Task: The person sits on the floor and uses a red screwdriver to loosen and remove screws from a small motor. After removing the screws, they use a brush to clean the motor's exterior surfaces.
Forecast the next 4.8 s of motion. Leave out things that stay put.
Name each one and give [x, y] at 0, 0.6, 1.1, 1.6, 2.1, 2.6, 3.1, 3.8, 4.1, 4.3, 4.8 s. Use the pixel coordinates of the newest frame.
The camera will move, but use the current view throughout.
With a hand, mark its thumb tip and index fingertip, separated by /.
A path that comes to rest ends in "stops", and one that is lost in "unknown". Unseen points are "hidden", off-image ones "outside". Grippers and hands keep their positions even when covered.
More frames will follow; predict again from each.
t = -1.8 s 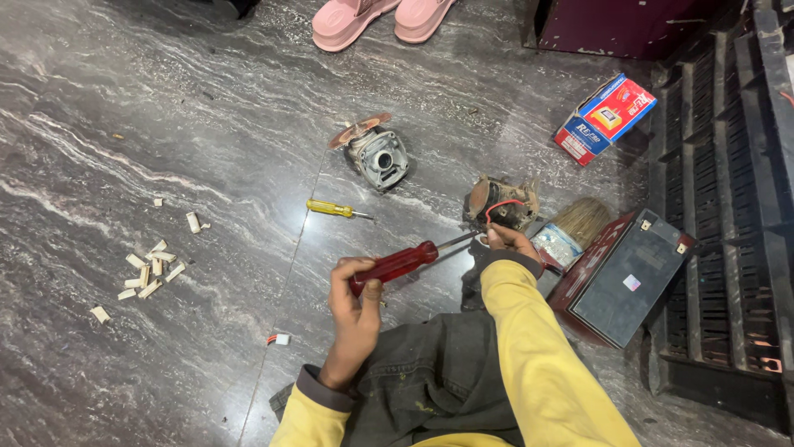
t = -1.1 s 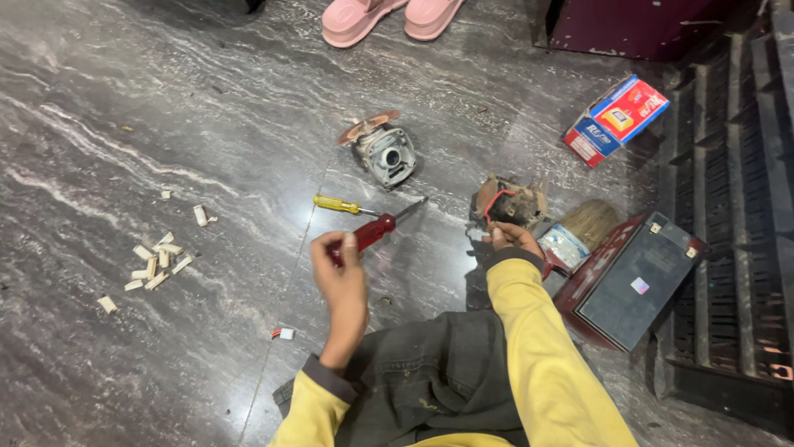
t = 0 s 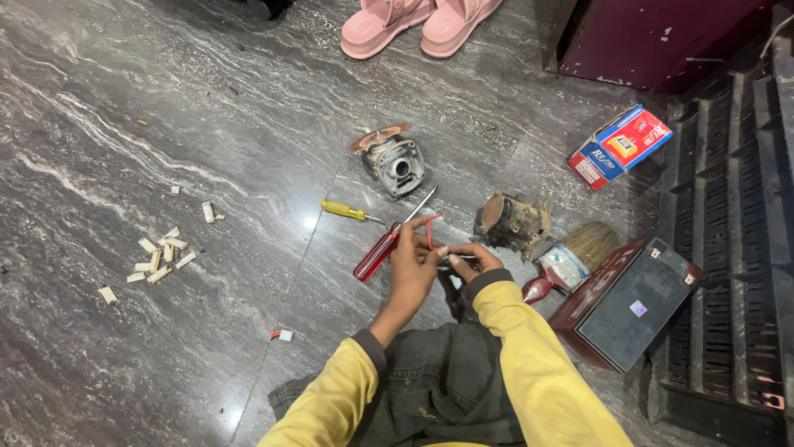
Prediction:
small part with red wire: [431, 232] [374, 202] [363, 206] [374, 206] stops
dusty brown motor: [514, 222] [514, 222] [514, 222] [514, 222] [514, 222] [518, 219] [482, 157] stops
paint brush with red handle: [563, 266] [563, 266] [563, 266] [563, 266] [563, 266] [563, 266] [563, 266] [615, 245] [633, 220] [600, 235] [481, 224]
black and maroon battery: [629, 304] [629, 304] [629, 304] [629, 304] [629, 304] [617, 293] [609, 295] [597, 299] [611, 288] [606, 290] [603, 290]
left hand: [447, 247]/[429, 217] [392, 204]/[365, 182] [383, 204]/[341, 188] [390, 209]/[337, 187] [440, 228]/[421, 193] [508, 232]/[520, 182] [538, 306]/[537, 247] [523, 235]/[583, 201] [574, 215]/[638, 190] [541, 229]/[597, 200] [435, 251]/[453, 203]
right hand: [445, 252]/[444, 243] [445, 251]/[448, 238] [447, 253]/[445, 245] [446, 258]/[444, 252] [557, 253]/[550, 260] [567, 294]/[681, 288] [559, 304]/[666, 285] [572, 300]/[681, 276] [577, 303]/[682, 264] [578, 308]/[675, 267] [579, 301]/[663, 268]

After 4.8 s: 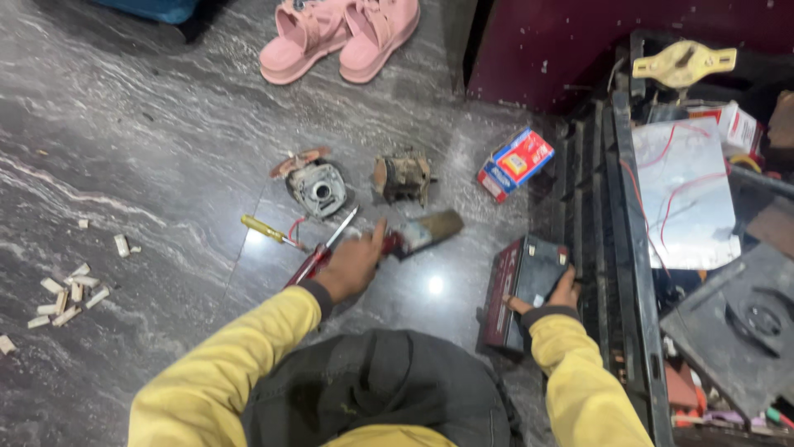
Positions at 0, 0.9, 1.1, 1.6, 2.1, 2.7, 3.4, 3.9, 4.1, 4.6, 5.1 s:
dusty brown motor: [403, 176] [399, 186] [400, 190] [472, 250] [471, 270] [477, 262] [472, 259] [473, 256] [475, 256] [476, 253] [480, 251]
paint brush with red handle: [412, 236] [405, 246] [405, 246] [405, 246] [405, 246] [405, 246] [403, 250] [403, 228] [429, 233] [407, 236] [396, 245]
left hand: [372, 265]/[386, 217] [410, 211]/[372, 164] [412, 205]/[370, 172] [479, 272]/[447, 220] [477, 295]/[450, 232] [463, 275]/[469, 212] [373, 280]/[365, 227] [387, 242]/[375, 222] [398, 252]/[385, 237] [384, 245]/[376, 229] [379, 257]/[367, 244]
right hand: [509, 300]/[576, 264] [507, 296]/[548, 258] [509, 288]/[533, 248] [502, 274]/[516, 237] [515, 265]/[519, 258] [517, 263]/[520, 263] [506, 261]/[516, 253] [507, 255]/[517, 247] [510, 255]/[518, 251] [512, 251]/[521, 251] [514, 254]/[522, 257]

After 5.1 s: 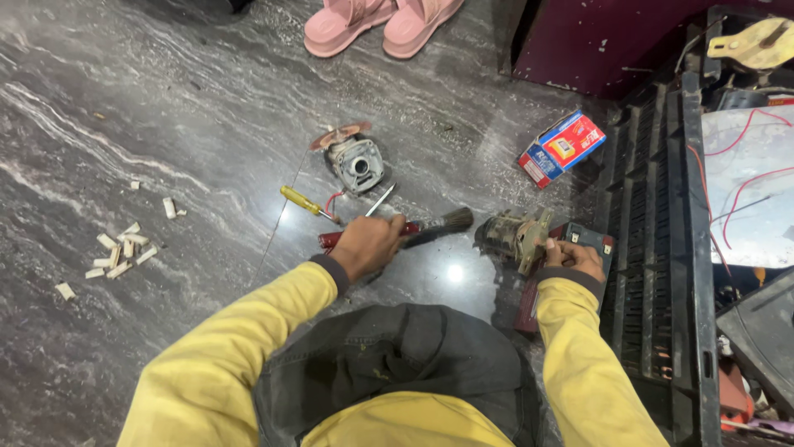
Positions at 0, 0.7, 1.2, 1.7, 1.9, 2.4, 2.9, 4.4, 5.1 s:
paint brush with red handle: [428, 226] [456, 239] [453, 239] [460, 236] [457, 229] [433, 235] [424, 238] [447, 242] [437, 242]
left hand: [409, 237]/[397, 224] [424, 257]/[424, 240] [422, 255]/[416, 233] [437, 254]/[428, 234] [426, 245]/[420, 223] [413, 250]/[404, 232] [399, 260]/[389, 238] [426, 262]/[413, 242] [412, 258]/[403, 233]

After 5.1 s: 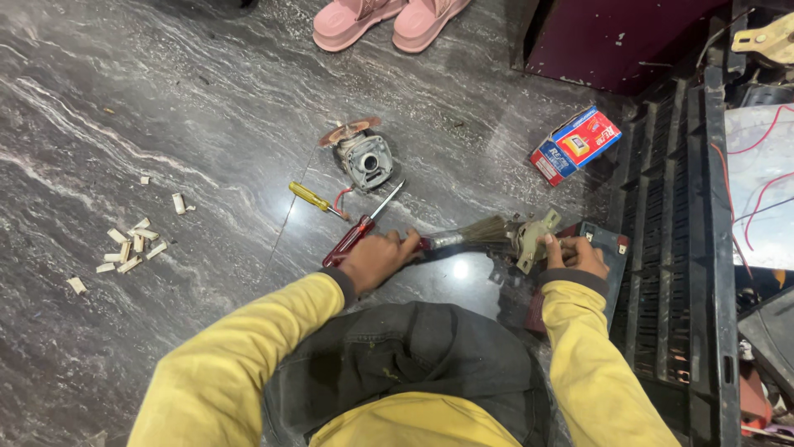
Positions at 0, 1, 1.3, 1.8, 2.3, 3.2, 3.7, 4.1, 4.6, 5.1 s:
dusty brown motor: [521, 241] [528, 241] [523, 241] [522, 241] [527, 235] [527, 238] [530, 224] stops
paint brush with red handle: [445, 240] [457, 240] [462, 232] [462, 234] [449, 242] [440, 232] [463, 255] [464, 251] [463, 248] [454, 246]
left hand: [419, 255]/[410, 230] [433, 257]/[420, 236] [433, 257]/[418, 239] [431, 248]/[428, 225] [429, 264]/[411, 244] [422, 263]/[400, 245] [438, 277]/[419, 256] [440, 273]/[419, 257] [438, 272]/[419, 254] [427, 267]/[411, 249]
right hand: [545, 238]/[560, 247] [556, 238]/[567, 246] [558, 238]/[566, 244] [556, 239]/[565, 245] [560, 228]/[570, 240] [568, 229]/[575, 240] [572, 202]/[575, 214] [573, 197]/[575, 211] [564, 195]/[566, 212] [562, 188]/[564, 206]

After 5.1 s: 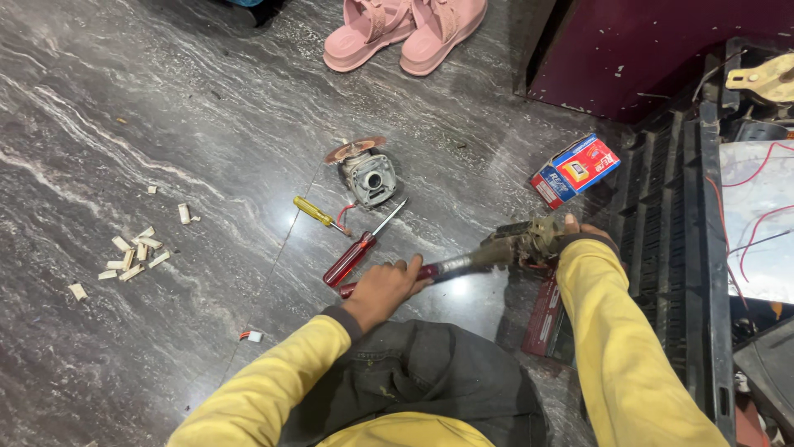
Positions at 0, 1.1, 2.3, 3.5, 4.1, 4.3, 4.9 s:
paint brush with red handle: [454, 264] [462, 245] [475, 227] [442, 238] [463, 250] [451, 255] [454, 231]
left hand: [426, 285]/[411, 266] [436, 267]/[420, 250] [435, 229]/[475, 206] [403, 243]/[448, 220] [434, 274]/[446, 231] [407, 268]/[443, 242] [407, 256]/[427, 216]
right hand: [562, 210]/[563, 228] [559, 238]/[566, 247] [559, 242]/[563, 244] [549, 235]/[555, 236] [559, 238]/[563, 240] [550, 233]/[554, 234] [527, 237]/[535, 228]

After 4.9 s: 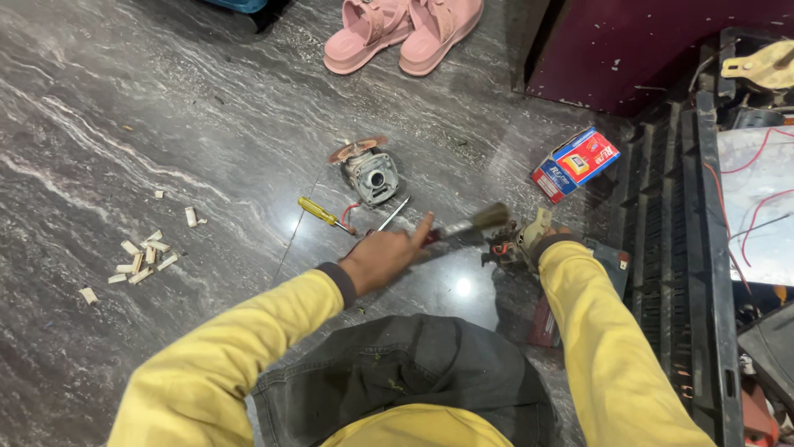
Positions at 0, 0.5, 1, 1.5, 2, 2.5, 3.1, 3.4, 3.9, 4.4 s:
paint brush with red handle: [457, 228] [455, 245] [454, 258] [455, 258] [459, 259] [461, 241] [467, 253] [463, 257] [465, 249] [469, 245]
left hand: [411, 255]/[430, 214] [416, 266]/[440, 223] [429, 284]/[421, 241] [431, 284]/[423, 240] [439, 278]/[436, 237] [428, 259]/[441, 224] [433, 270]/[455, 233] [422, 275]/[451, 238] [421, 277]/[449, 234] [422, 271]/[446, 233]
right hand: [530, 233]/[538, 225] [530, 226]/[557, 202] [520, 231]/[541, 215] [521, 231]/[556, 219] [532, 238]/[577, 217] [537, 243]/[578, 223] unknown

